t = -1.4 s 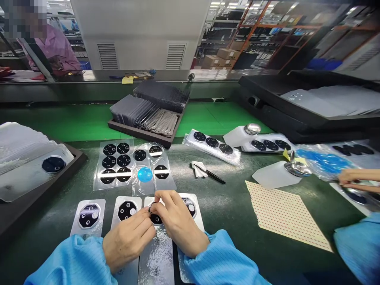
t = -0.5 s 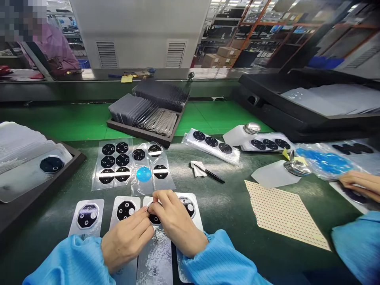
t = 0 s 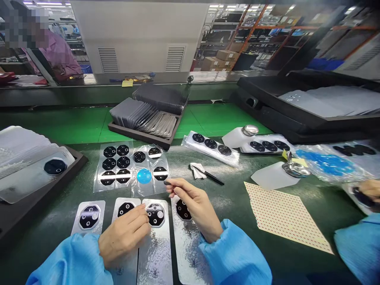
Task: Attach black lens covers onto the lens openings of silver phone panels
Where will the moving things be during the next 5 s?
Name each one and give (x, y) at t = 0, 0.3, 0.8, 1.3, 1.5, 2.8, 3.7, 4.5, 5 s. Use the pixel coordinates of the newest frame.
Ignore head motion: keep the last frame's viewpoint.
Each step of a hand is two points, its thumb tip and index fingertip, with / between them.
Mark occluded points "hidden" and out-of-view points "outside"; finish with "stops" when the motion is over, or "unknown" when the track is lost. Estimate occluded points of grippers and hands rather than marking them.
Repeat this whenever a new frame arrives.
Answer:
left hand: (146, 227)/(150, 233) (117, 230)/(124, 231) (117, 241)/(124, 241) (120, 242)/(125, 241) (122, 241)/(125, 243) (122, 241)/(124, 242) (121, 240)/(124, 241) (119, 239)/(123, 244) (110, 230)/(117, 233)
right hand: (173, 189)/(168, 186) (166, 197)/(171, 199) (166, 195)/(165, 206) (151, 206)/(153, 214) (133, 217)/(128, 221) (132, 214)/(126, 221) (127, 216)/(126, 221) (139, 203)/(140, 201) (137, 205)/(135, 218)

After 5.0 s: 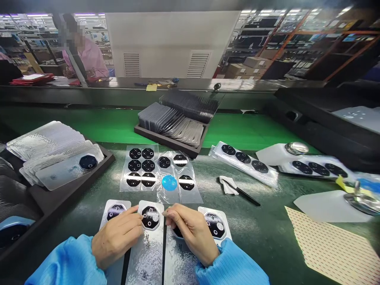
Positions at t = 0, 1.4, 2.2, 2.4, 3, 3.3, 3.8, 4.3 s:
right hand: (169, 211)/(164, 223) (151, 211)/(145, 216) (151, 210)/(145, 216) (149, 212)/(145, 218) (147, 211)/(146, 218) (147, 210)/(146, 218) (147, 211)/(146, 217) (158, 200)/(153, 204)

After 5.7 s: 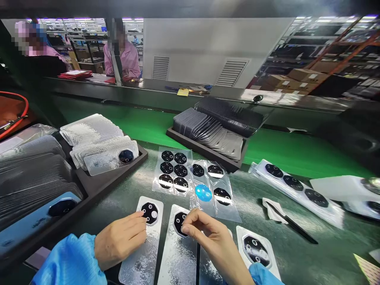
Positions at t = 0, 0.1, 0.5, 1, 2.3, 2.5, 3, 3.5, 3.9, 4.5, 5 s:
left hand: (142, 236)/(147, 238) (142, 236)/(147, 238) (144, 237)/(146, 239) (145, 237)/(147, 239) (144, 235)/(144, 241) (143, 234)/(144, 241) (143, 234)/(144, 241) (143, 234)/(144, 240) (143, 233)/(144, 240) (143, 234)/(147, 240) (137, 226)/(140, 232)
right hand: (180, 222)/(185, 231) (177, 223)/(180, 229) (168, 215)/(165, 212) (157, 213)/(156, 217) (154, 212)/(149, 219) (154, 212)/(149, 219) (152, 213)/(149, 219) (150, 212)/(149, 217) (150, 212)/(150, 219) (171, 198)/(165, 203) (169, 204)/(170, 215)

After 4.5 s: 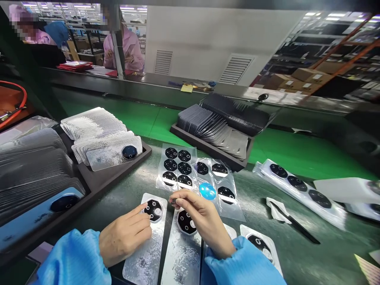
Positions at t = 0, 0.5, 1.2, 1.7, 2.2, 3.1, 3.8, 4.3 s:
left hand: (148, 231)/(151, 237) (141, 223)/(144, 229) (141, 223)/(145, 228) (143, 225)/(147, 227) (144, 223)/(146, 229) stops
right hand: (177, 196)/(170, 201) (175, 202)/(176, 213) (164, 204)/(167, 207) (164, 204)/(160, 206) (153, 204)/(147, 208) (151, 202)/(147, 206) (147, 203)/(148, 208) (147, 204)/(148, 208)

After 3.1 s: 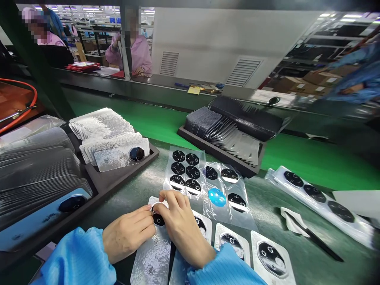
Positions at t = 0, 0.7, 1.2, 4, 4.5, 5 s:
right hand: (159, 205)/(154, 209) (155, 207)/(155, 211) (155, 208)/(156, 211) (260, 187)/(247, 180) (254, 195)/(242, 179) (241, 192)/(243, 188)

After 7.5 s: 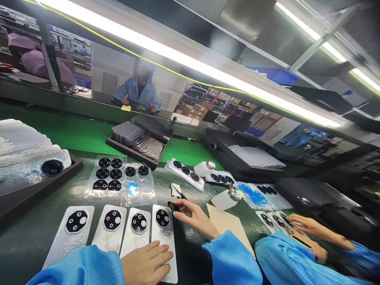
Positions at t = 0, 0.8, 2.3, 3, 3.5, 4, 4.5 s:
black round lens cover: (174, 207) (181, 198) (162, 189) (162, 190) (161, 191) (148, 205) (148, 206)
silver phone back panel: (164, 241) (165, 241) (145, 221) (145, 222) (144, 223) (144, 224) (144, 226)
left hand: outside/(170, 267) (157, 261)/(168, 235) (144, 207)/(138, 190) (144, 208)/(139, 190) (143, 208)/(138, 190) (145, 209)/(140, 191) (146, 210)/(140, 193)
right hand: (173, 211)/(171, 204) (180, 201)/(177, 195) (163, 192)/(161, 182) (163, 193)/(160, 183) (162, 193)/(160, 184) (153, 211)/(150, 193) (150, 212)/(147, 195)

